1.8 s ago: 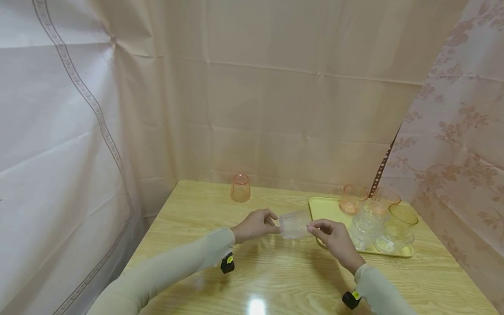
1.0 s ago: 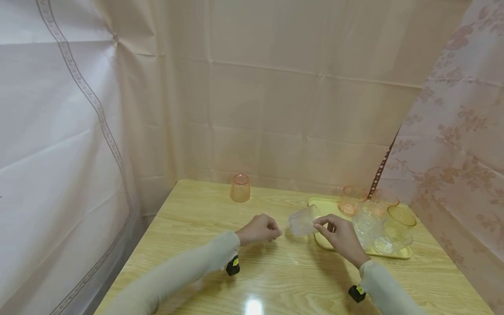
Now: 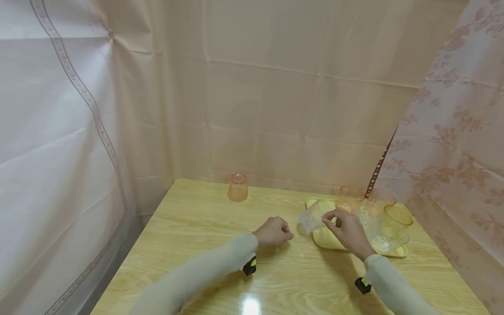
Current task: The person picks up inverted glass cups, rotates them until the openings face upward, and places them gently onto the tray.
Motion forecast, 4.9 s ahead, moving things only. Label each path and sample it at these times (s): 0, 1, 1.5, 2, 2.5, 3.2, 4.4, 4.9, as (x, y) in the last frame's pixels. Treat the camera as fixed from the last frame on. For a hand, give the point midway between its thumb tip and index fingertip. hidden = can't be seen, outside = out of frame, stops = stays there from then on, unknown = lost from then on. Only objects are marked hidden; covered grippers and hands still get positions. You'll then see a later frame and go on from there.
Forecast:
clear glass cup: (314, 217) (323, 215) (328, 214) (331, 214) (334, 213) (338, 213) stops
left hand: (292, 239) (305, 242) (311, 241) (313, 242) (311, 238) stops
right hand: (323, 220) (332, 216) (336, 215) (338, 215) (341, 215) (345, 216) (334, 222) (324, 233)

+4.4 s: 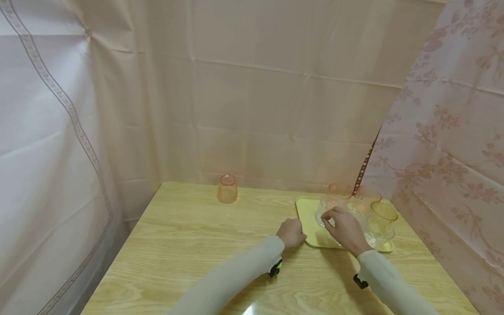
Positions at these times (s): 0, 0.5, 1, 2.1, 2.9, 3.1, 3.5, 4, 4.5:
left hand: (303, 237) (302, 237) (297, 237) (256, 207) (235, 185) (229, 181) (227, 184) (231, 182) (232, 186)
right hand: (323, 221) (314, 232) (308, 244) stops

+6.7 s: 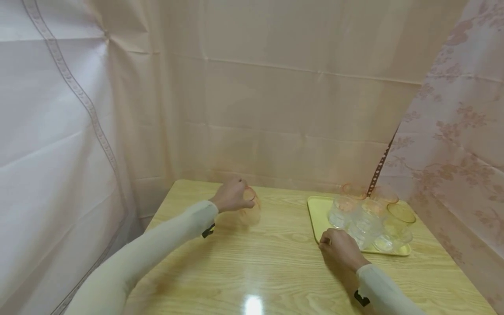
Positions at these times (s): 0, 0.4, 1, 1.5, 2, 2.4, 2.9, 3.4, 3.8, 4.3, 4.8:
pink glass cup: (250, 205) (260, 213) (270, 224) (275, 229) (277, 231) (281, 230) (285, 228) (286, 228) (284, 226) (286, 224) (297, 221)
left hand: (251, 197) (260, 204) (269, 215) (273, 221) (275, 222) (275, 220) (275, 218) (277, 220) (274, 217) (275, 219) (277, 223)
right hand: (321, 246) (322, 245) (322, 245) (322, 246) (320, 245) (306, 245) (294, 241) (291, 239) (297, 233) (300, 230) (309, 228)

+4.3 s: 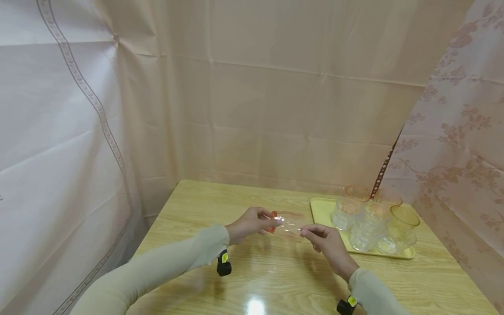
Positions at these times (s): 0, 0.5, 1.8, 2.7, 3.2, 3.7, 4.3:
pink glass cup: (288, 224) (299, 222) (321, 226) (333, 229) (335, 230) stops
left hand: (278, 220) (280, 223) (299, 238) (313, 242) (316, 240) (318, 243) (315, 239)
right hand: (302, 230) (312, 228) (332, 231) (339, 234) stops

